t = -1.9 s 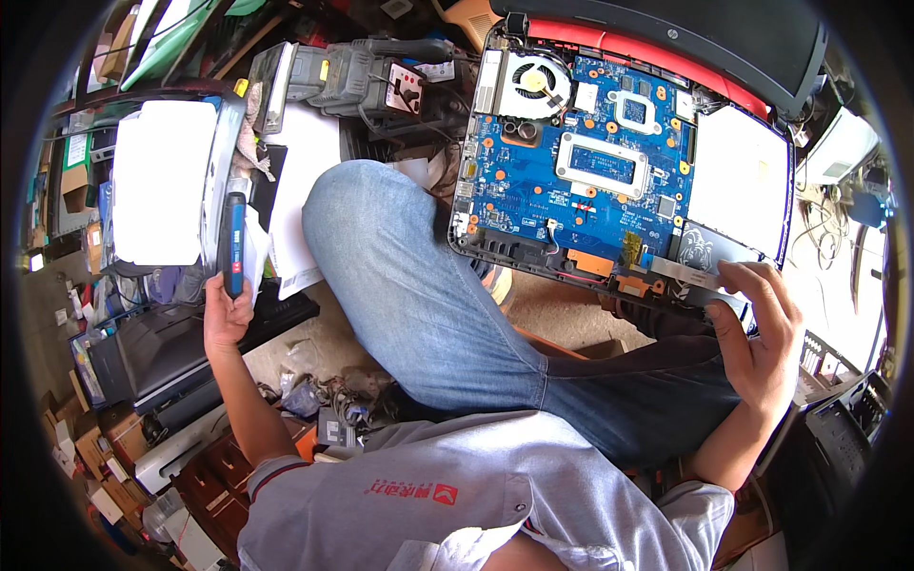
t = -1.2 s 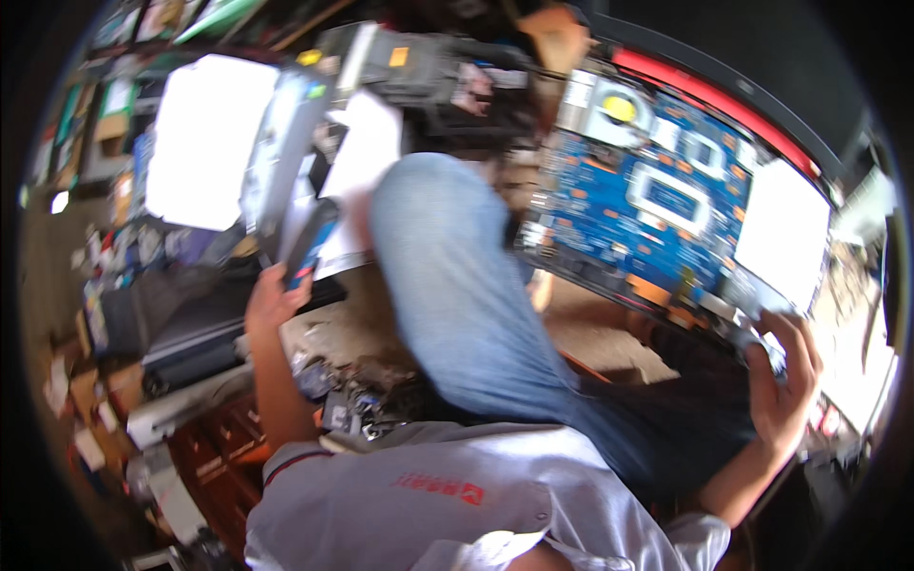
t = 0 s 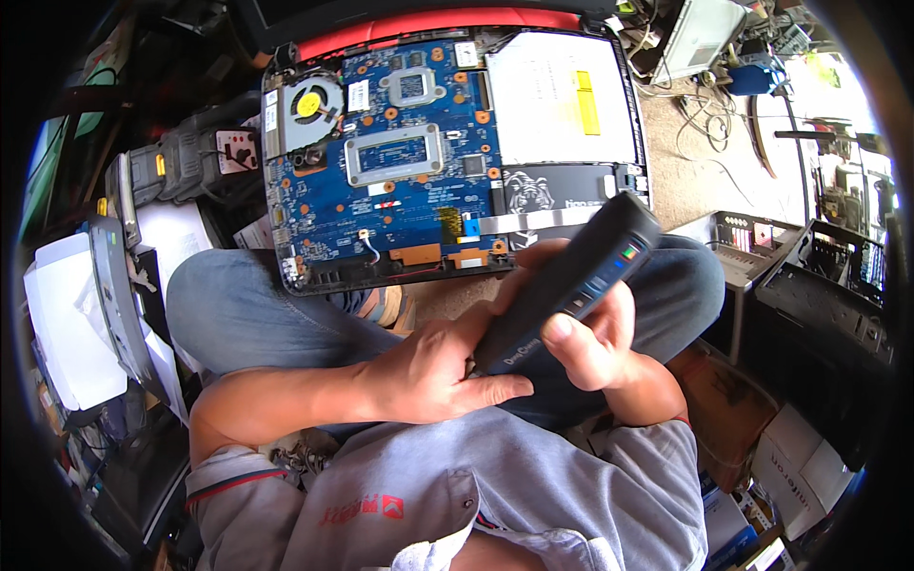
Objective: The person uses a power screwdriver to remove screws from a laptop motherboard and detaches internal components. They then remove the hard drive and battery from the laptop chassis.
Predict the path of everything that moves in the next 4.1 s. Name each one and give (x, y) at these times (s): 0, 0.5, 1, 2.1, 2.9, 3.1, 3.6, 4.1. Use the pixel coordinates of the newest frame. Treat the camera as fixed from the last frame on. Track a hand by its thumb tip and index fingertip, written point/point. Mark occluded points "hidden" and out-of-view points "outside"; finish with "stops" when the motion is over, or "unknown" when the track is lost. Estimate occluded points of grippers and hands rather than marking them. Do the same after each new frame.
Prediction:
black and blue power screwdriver: (568, 285) (635, 341) (644, 343) (628, 352) (621, 332) (621, 325) (624, 333) (627, 336)
left hand: (530, 386)/(518, 301) (503, 354)/(505, 325) (501, 345)/(507, 318) (510, 267)/(475, 235) (506, 266)/(485, 238) (504, 264)/(490, 246) (497, 258)/(496, 250) (499, 256)/(497, 248)
right hand: (547, 326)/(525, 244) (594, 424)/(628, 257) (666, 435)/(658, 272) (599, 476)/(714, 311) (630, 474)/(702, 248) (621, 470)/(694, 248) (584, 455)/(666, 260) (556, 410)/(667, 256)

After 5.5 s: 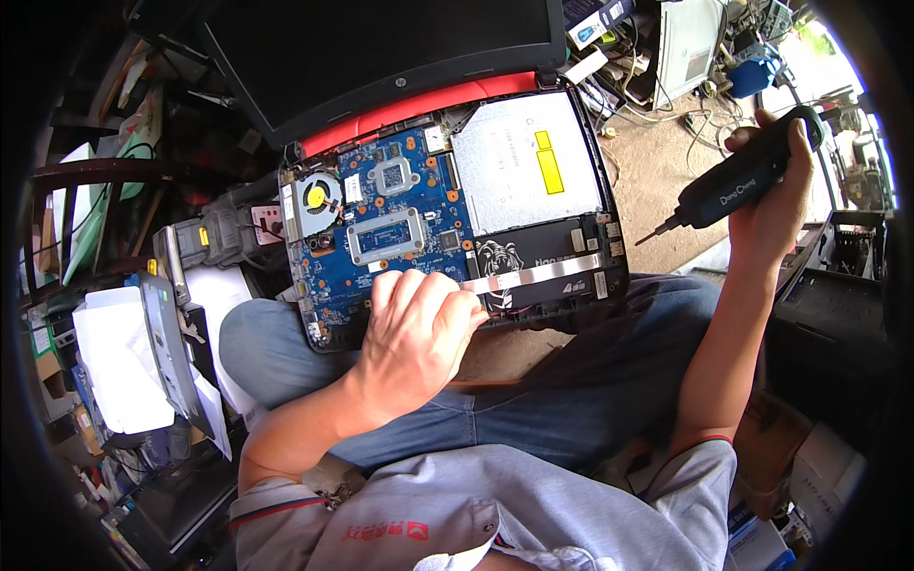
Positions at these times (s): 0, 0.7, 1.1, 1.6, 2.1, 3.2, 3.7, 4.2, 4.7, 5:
black and blue power screwdriver: (743, 174) (705, 161) (670, 163) (637, 219) (632, 237) (628, 218) (621, 218) (626, 222) stops
left hand: (477, 319)/(469, 310) (472, 315)/(469, 304) (490, 191)/(484, 188) (462, 193)/(454, 144) (465, 253)/(441, 143) (450, 243)/(441, 144) (448, 240)/(432, 146) (445, 229)/(435, 145) (443, 220)/(439, 143) (444, 217)/(433, 147)
right hand: (797, 127)/(752, 106) (741, 95)/(715, 94) (671, 94)/(672, 71) (586, 148)/(586, 162) (565, 172)/(582, 167) (583, 166)/(579, 167) (575, 165)/(569, 164) (573, 168)/(572, 160) (576, 166)/(573, 145) (573, 164)/(572, 148)

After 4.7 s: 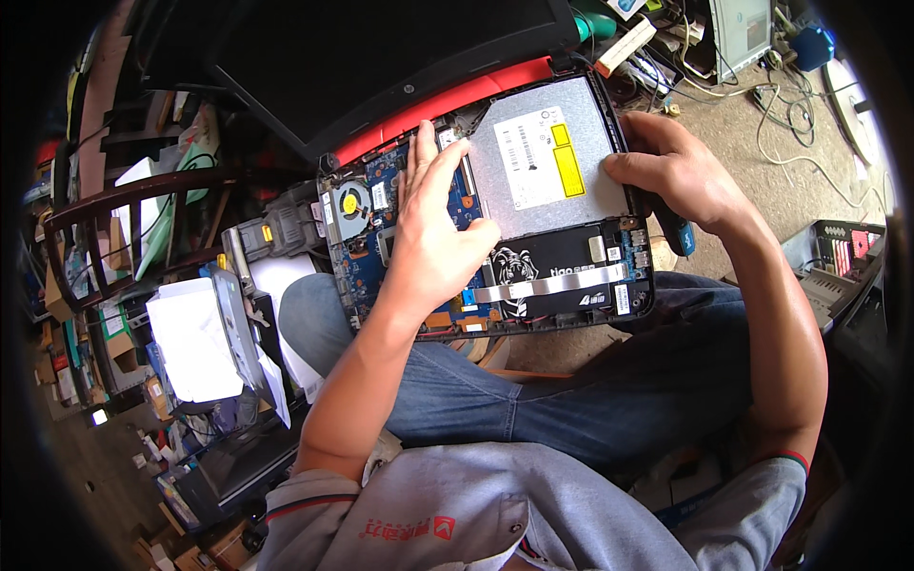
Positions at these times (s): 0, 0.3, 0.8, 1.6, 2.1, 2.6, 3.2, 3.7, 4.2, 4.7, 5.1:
black and blue power screwdriver: (673, 224) (677, 223) (680, 219) (677, 208) (679, 200) (740, 182) (747, 183) (741, 182) (644, 196) (421, 242) (361, 173)
left hand: (474, 218)/(463, 142) (474, 216)/(457, 146) (474, 211)/(462, 142) (497, 215)/(473, 146) (497, 206)/(472, 142) (336, 226)/(350, 199) (318, 204)/(336, 190) (339, 211)/(363, 196) (435, 373)/(431, 243) (419, 343)/(414, 272) (456, 399)/(441, 366)
right hand: (609, 157)/(613, 131) (605, 156)/(612, 134) (605, 156)/(613, 131) (629, 149)/(625, 156) (631, 142)/(629, 148) (727, 78)/(714, 91) (753, 80)/(731, 87) (741, 81)/(723, 91) unknown

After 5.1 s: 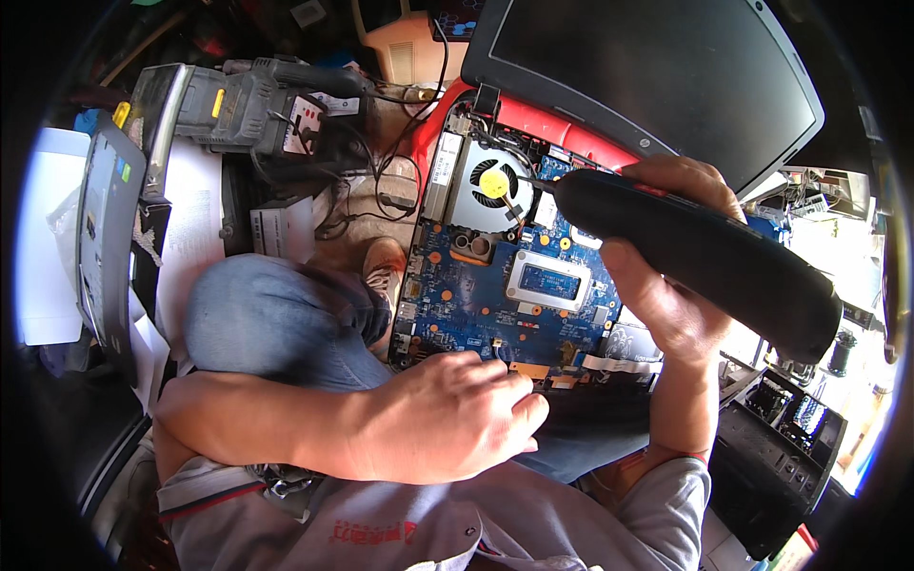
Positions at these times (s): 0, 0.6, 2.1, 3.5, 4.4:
black and blue power screwdriver: (693, 257) (688, 247) (683, 245) (760, 341) (745, 332)
left hand: (528, 448)/(519, 415) (522, 451)/(526, 417) (520, 444)/(524, 413) (410, 177)/(404, 155) (465, 141)/(475, 134)
right hand: (602, 253)/(623, 193) (591, 246)/(615, 183) (577, 248)/(597, 167) (777, 358)/(753, 318) (770, 348)/(739, 303)

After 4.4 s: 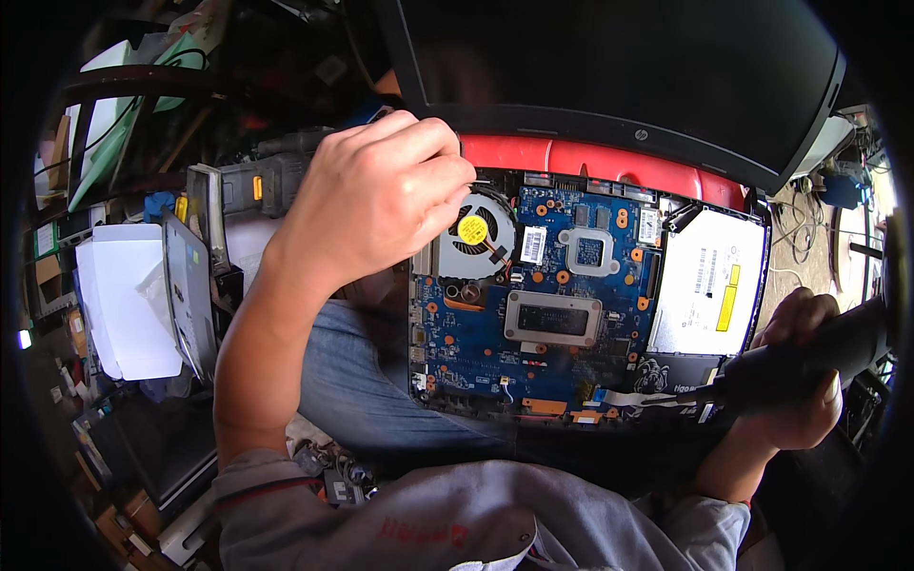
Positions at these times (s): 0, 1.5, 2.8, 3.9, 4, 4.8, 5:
black and blue power screwdriver: (803, 360) (797, 358) (748, 159) (709, 106) (706, 104) (668, 94) (601, 166)
left hand: (454, 188)/(458, 180) (457, 176)/(463, 158) (582, 211)/(616, 139) (588, 224)/(627, 127) (586, 224)/(627, 127) (571, 214)/(603, 142) (564, 206)/(595, 130)
right hand: (826, 386)/(800, 318) (833, 384)/(805, 288) (769, 324)/(764, 176) unknown

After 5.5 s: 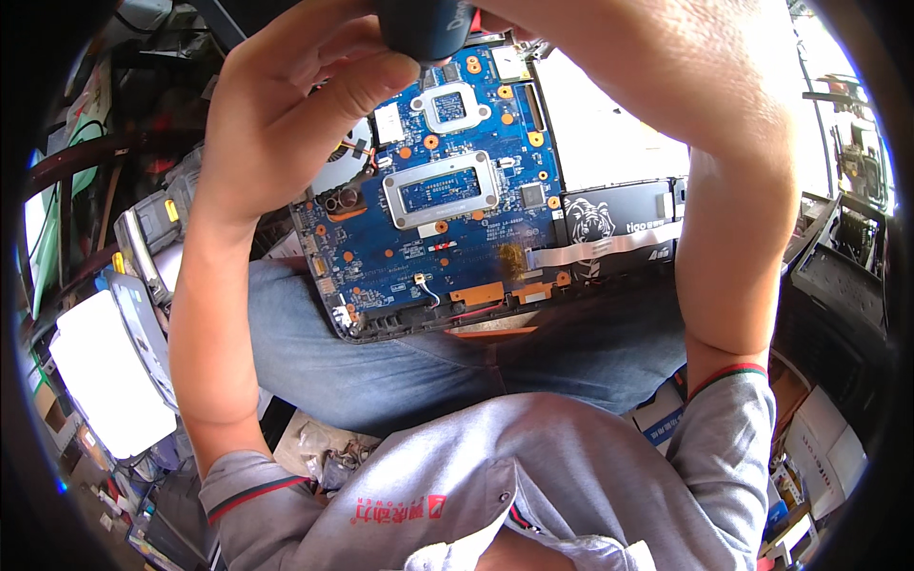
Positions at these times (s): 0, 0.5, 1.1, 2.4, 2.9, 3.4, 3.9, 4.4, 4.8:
black and blue power screwdriver: (426, 21) (410, 35) (395, 38) outside outside outside outside outside outside
left hand: (356, 83)/(363, 41) (356, 85)/(362, 51) (340, 82)/(350, 37) (339, 45)/outside (376, 77)/(381, 7) (389, 76)/(400, 15) (404, 79)/(410, 4) (414, 77)/outside (407, 81)/(412, 2)

